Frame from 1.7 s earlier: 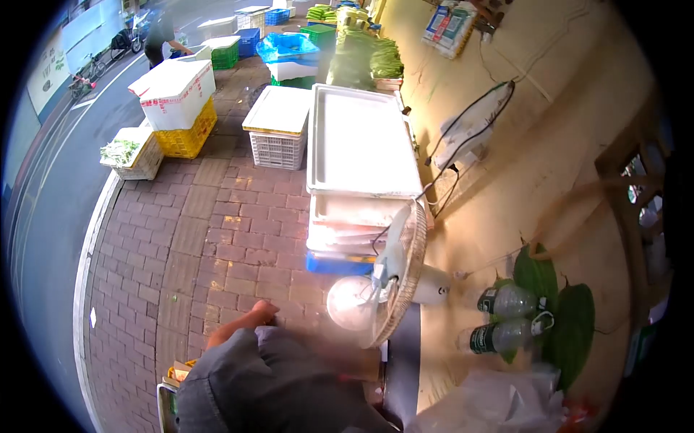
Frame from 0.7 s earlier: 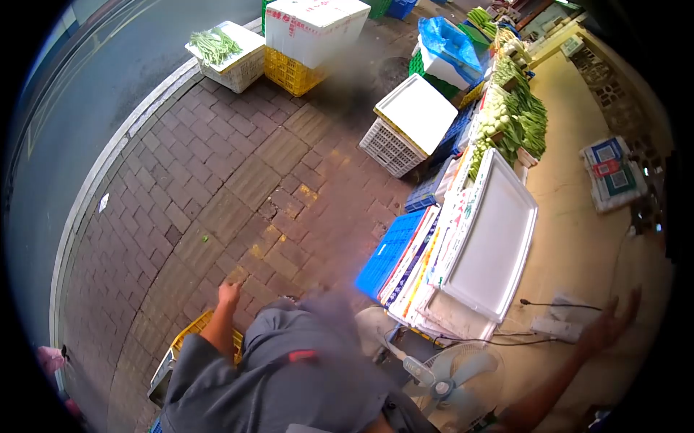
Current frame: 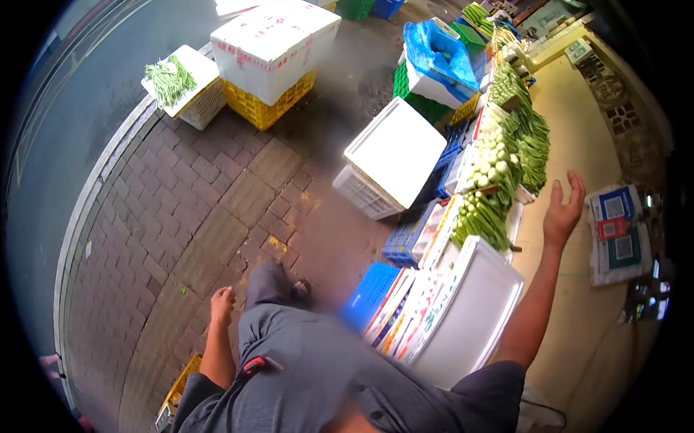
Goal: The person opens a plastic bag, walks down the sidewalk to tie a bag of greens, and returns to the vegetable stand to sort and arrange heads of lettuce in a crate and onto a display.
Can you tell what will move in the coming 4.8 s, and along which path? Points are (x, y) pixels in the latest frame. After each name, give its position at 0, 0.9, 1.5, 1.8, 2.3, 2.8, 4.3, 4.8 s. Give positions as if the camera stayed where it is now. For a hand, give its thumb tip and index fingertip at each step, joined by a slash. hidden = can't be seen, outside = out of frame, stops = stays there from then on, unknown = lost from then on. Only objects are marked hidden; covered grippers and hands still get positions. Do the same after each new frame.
clear plastic bag: hidden hidden hidden hidden (437, 35) (437, 35) (447, 18) (439, 8)
left hand: (229, 289)/(230, 289) (293, 24)/(293, 28) outside outside (411, 6)/(408, 8) (405, 10)/(401, 12) (419, 3)/(417, 6) (436, 10)/(436, 13)
right hand: (560, 183)/(570, 172) (404, 134)/(404, 138) (416, 69)/(415, 70) (416, 57)/(414, 59) (432, 32)/(432, 35) (449, 26)/(449, 28) (443, 18)/(443, 19) (432, 3)/(434, 7)

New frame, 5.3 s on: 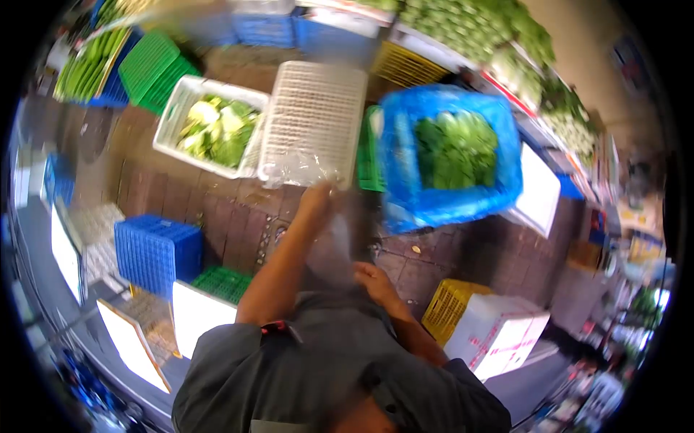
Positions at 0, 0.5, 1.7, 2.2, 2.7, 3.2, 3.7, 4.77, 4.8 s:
clear plastic bag: (320, 200) (496, 243) (583, 275) (597, 289) (605, 288) (602, 300) (597, 299) (599, 315) (599, 315)
left hand: (330, 174)/(340, 180) (483, 287)/(482, 283) (581, 274)/(579, 272) (601, 272)/(600, 273) (608, 278)/(607, 277) (602, 287)/(600, 286) (602, 288)/(599, 289) (600, 309)/(598, 309) (600, 309)/(598, 309)
right hand: (358, 274)/(354, 266) (507, 285)/(503, 270) (580, 292)/(579, 289) (594, 302)/(593, 300) (599, 303)/(598, 301) (598, 314)/(598, 311) (586, 322)/(585, 322) (597, 319)/(596, 317) (597, 318)/(596, 317)

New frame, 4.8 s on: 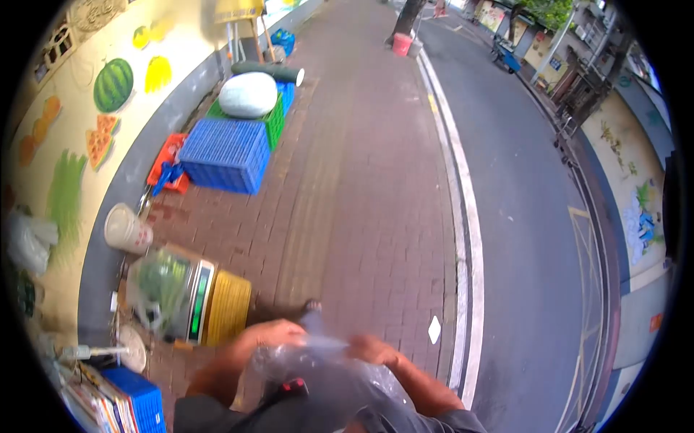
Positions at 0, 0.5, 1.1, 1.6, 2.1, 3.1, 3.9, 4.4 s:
clear plastic bag: (325, 359) (371, 222) (372, 108) (378, 51) (370, 42) (346, 19) (333, 1) outside
left hand: (301, 344)/(305, 339) (362, 210)/(362, 205) (370, 104)/(366, 109) (383, 45)/(385, 50) (373, 40)/(373, 43) (346, 18)/(345, 20) (331, 0)/(331, 1) outside
right hand: (346, 349)/(342, 344) (365, 198)/(360, 200) (386, 102)/(382, 105) (382, 42)/(381, 42) (376, 37)/(375, 36) (351, 16)/(350, 17) outside/(328, 2) outside/(322, 0)

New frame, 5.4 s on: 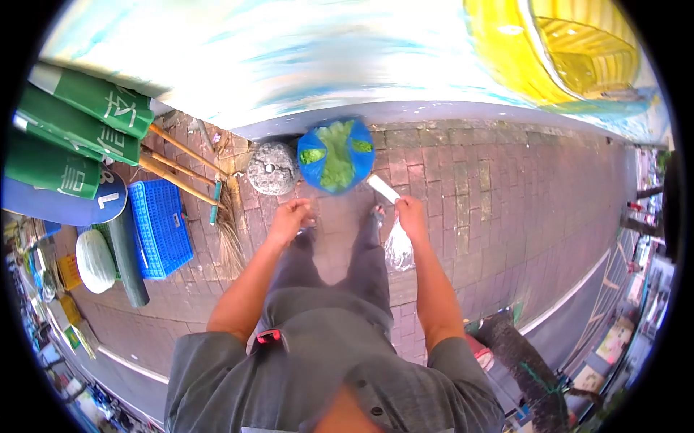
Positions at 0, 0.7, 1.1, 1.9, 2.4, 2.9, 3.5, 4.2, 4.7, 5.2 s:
clear plastic bag: (397, 229) (369, 162) (360, 166) (350, 172) (338, 143) (343, 144) (337, 142) (332, 149) stops
left hand: (307, 206)/(310, 203) (320, 153)/(320, 152) (323, 158)/(322, 151) (322, 151)/(321, 155) (318, 140)/(318, 147) (333, 143)/(332, 138) (332, 142)/(335, 144) (341, 149)/(341, 148) (336, 149)/(337, 147) (331, 150)/(331, 142)
right hand: (398, 201)/(394, 205) (358, 144)/(356, 145) (344, 152)/(342, 154) (339, 158)/(338, 155) (355, 145)/(357, 142) (340, 153)/(338, 154) (347, 150)/(348, 148) (325, 129)/(328, 129) (343, 160)/(342, 162) (339, 146)/(339, 146)

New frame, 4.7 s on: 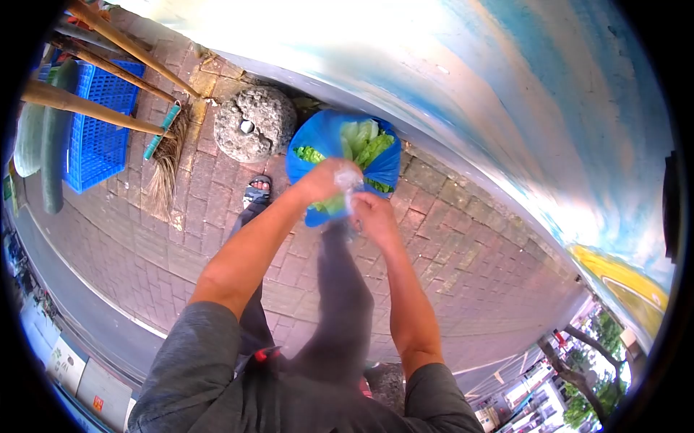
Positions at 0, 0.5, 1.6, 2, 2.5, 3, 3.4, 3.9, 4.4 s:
clear plastic bag: (348, 184) (350, 182) (353, 187) (368, 168) (358, 173) (355, 175) (348, 164) (334, 158) (341, 162)
left hand: (355, 183)/(359, 179) (347, 178)/(356, 168) (351, 185)/(357, 175) (339, 159)/(345, 173) (313, 155)/(318, 172) (303, 150)/(305, 165) (321, 138)/(320, 134) (206, 250)/(207, 246) (200, 299)/(203, 296)
right hand: (355, 205)/(351, 204) (363, 180)/(362, 177) (359, 165)/(356, 166) (383, 166)/(381, 165) (393, 169)/(393, 169) (388, 172)/(386, 169) (368, 169)/(382, 152) (345, 185)/(355, 179) (354, 190)/(358, 183)

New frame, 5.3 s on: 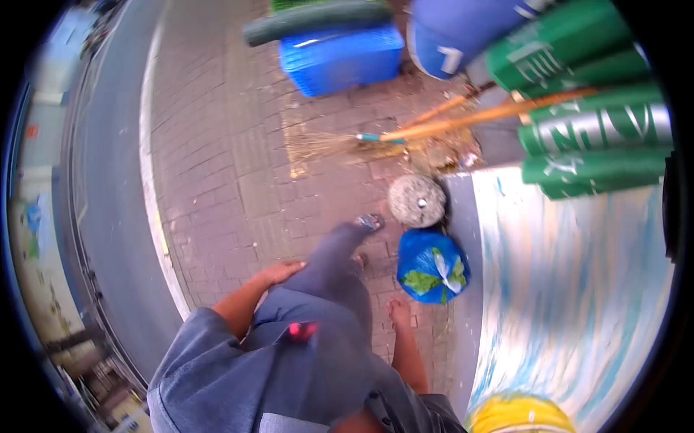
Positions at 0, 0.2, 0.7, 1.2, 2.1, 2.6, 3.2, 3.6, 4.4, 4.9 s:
left hand: (303, 264)/(302, 266) (269, 267)/(280, 277) (208, 207)/(215, 217) (185, 155)/(188, 159) (147, 45)/(149, 45) (170, 20)/(172, 23) outside unknown
right hand: (395, 301)/(394, 298) (396, 291)/(394, 289) (321, 203)/(323, 207) (247, 63)/(249, 65) (233, 2)/(233, 2) outside outside outside outside outside

